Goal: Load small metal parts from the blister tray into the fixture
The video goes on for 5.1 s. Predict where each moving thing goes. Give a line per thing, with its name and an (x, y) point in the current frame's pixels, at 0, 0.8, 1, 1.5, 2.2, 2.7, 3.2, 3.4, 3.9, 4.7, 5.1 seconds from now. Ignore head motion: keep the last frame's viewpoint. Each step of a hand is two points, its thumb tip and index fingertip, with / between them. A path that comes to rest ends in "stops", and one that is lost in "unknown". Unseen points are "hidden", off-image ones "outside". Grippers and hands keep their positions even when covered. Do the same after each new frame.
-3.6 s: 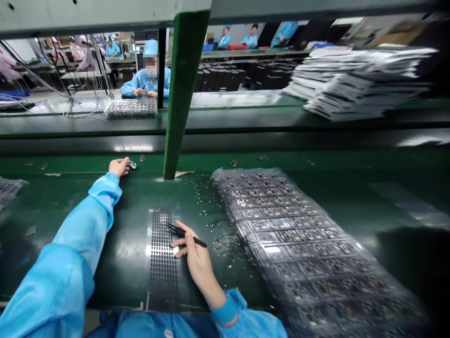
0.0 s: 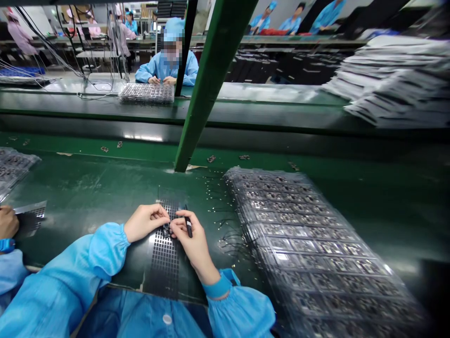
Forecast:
black tweezers: (188, 225) (206, 237) (212, 252) (213, 246) (211, 245) (214, 247) (211, 247) (211, 248) (211, 247) (211, 248) (215, 245)
small metal part: (170, 226) (165, 235) (173, 249) (178, 248) (178, 251) (179, 251) (178, 251) (178, 251) (178, 252) (179, 251) (179, 247)
left hand: (169, 219)/(167, 221) (170, 228)/(167, 232) (178, 243)/(173, 247) (182, 244)/(174, 248) (182, 244)/(175, 247) (182, 243)/(176, 247) (182, 241)/(181, 246) (182, 242)/(181, 245) (182, 241)/(181, 246) (183, 242)/(180, 244) (182, 238)/(179, 241)
right hand: (171, 223)/(177, 215) (196, 231)/(189, 226) (197, 242)/(193, 240) (196, 240)/(199, 246) (195, 239)/(200, 248) (202, 240)/(205, 247) (197, 241)/(202, 248) (197, 241)/(202, 248) (197, 241)/(202, 248) (197, 240)/(202, 248) (211, 238)/(200, 232)

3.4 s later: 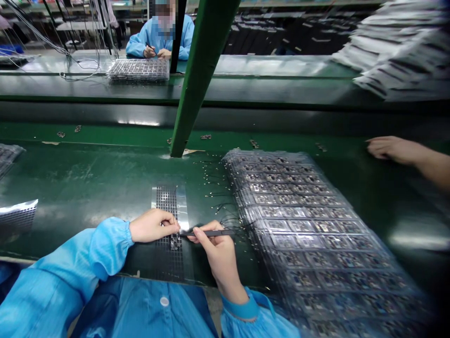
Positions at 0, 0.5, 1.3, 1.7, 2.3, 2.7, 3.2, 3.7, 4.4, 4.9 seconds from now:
right hand: (193, 227)/(198, 233) (193, 227)/(198, 233) (193, 227)/(199, 234) (208, 223)/(196, 218) (202, 221)/(200, 222) (194, 222)/(196, 227) stops

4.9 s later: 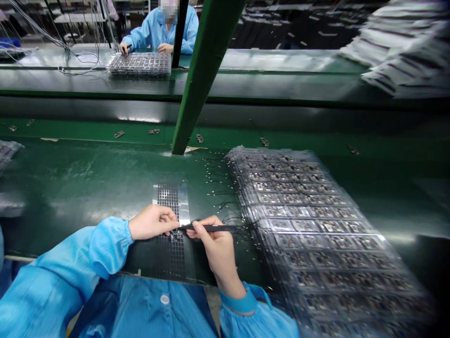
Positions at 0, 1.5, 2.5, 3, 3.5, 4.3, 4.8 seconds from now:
black tweezers: (207, 228) (198, 222) (201, 221) (199, 221) (195, 223) (195, 222) (198, 202)
small metal part: (175, 232) (169, 227) (172, 225) (173, 226) (171, 227) (152, 252) (111, 123)
small metal part: (154, 131) (154, 131) (154, 131) (154, 131) (154, 131) (154, 131) (115, 123)
left hand: (180, 225)/(175, 227) (176, 218)/(174, 223) (176, 221)/(178, 215) (176, 223)/(178, 214) (175, 225)/(178, 218) (180, 239)/(180, 227) (120, 129)/(119, 127)
right hand: (193, 221)/(196, 227) (176, 227)/(184, 216) (181, 221)/(187, 215) (180, 225)/(186, 215) (178, 227)/(183, 216) (181, 232)/(184, 217) (195, 194)/(186, 190)

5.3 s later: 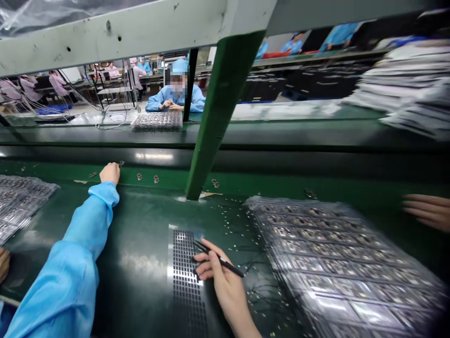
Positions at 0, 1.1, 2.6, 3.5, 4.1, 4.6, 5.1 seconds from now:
black tweezers: (219, 258) (210, 272) (242, 312) (240, 311) (239, 307) (236, 306) (235, 307)
small metal part: (121, 164) (191, 287) (197, 320) (197, 317) (197, 315) (192, 312) (193, 314)
left hand: (121, 166)/(121, 168) (191, 262)/(190, 261) (201, 301)/(200, 304) (200, 299)/(201, 302) (201, 296)/(198, 298) stops
right hand: (210, 250)/(201, 241) (188, 274)/(196, 261) (223, 302)/(218, 296) (217, 298)/(226, 309) (225, 296)/(230, 303) (218, 296)/(227, 303) (217, 295)/(226, 301)

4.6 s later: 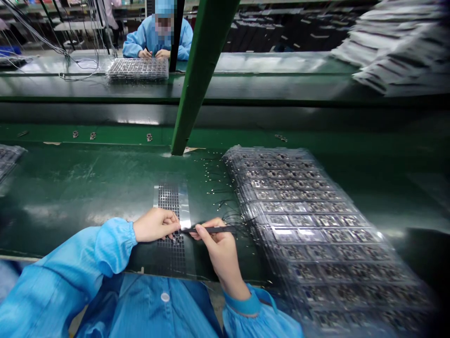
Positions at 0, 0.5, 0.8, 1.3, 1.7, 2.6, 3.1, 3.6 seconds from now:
black tweezers: (209, 229) (208, 230) (208, 230) (208, 230) (211, 228) (198, 224) stops
small metal part: (174, 234) (175, 234) (175, 234) (177, 234) (174, 229) stops
left hand: (181, 227)/(178, 230) (183, 227)/(177, 230) (182, 226)/(177, 229) (181, 228)/(179, 230) (178, 220)/(175, 223) (177, 221)/(182, 216) (178, 221)/(181, 207) (177, 222)/(182, 210)
right hand: (195, 224)/(202, 229) (195, 224)/(201, 228) (195, 224)/(201, 228) (195, 224)/(201, 229) (204, 220)/(197, 219) (181, 223)/(183, 216) stops

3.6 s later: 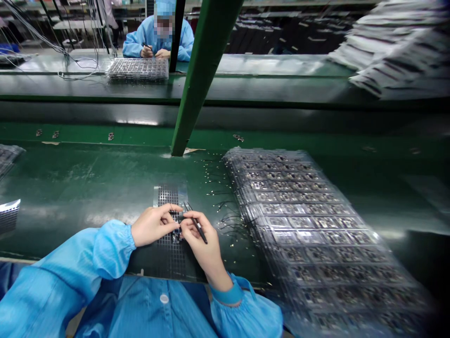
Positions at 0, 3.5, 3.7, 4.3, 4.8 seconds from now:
black tweezers: (197, 224) (214, 199) (183, 214) (189, 211) (191, 213)
small metal part: (178, 230) (82, 131) stops
left hand: (177, 223)/(182, 211) (197, 214)/(199, 213) (161, 212)/(163, 213) (166, 207)/(168, 207) (166, 206)/(166, 207)
right hand: (182, 225)/(184, 218) (207, 188)/(199, 178) (164, 222)/(165, 203) (170, 213)/(175, 201) (171, 212)/(177, 201)

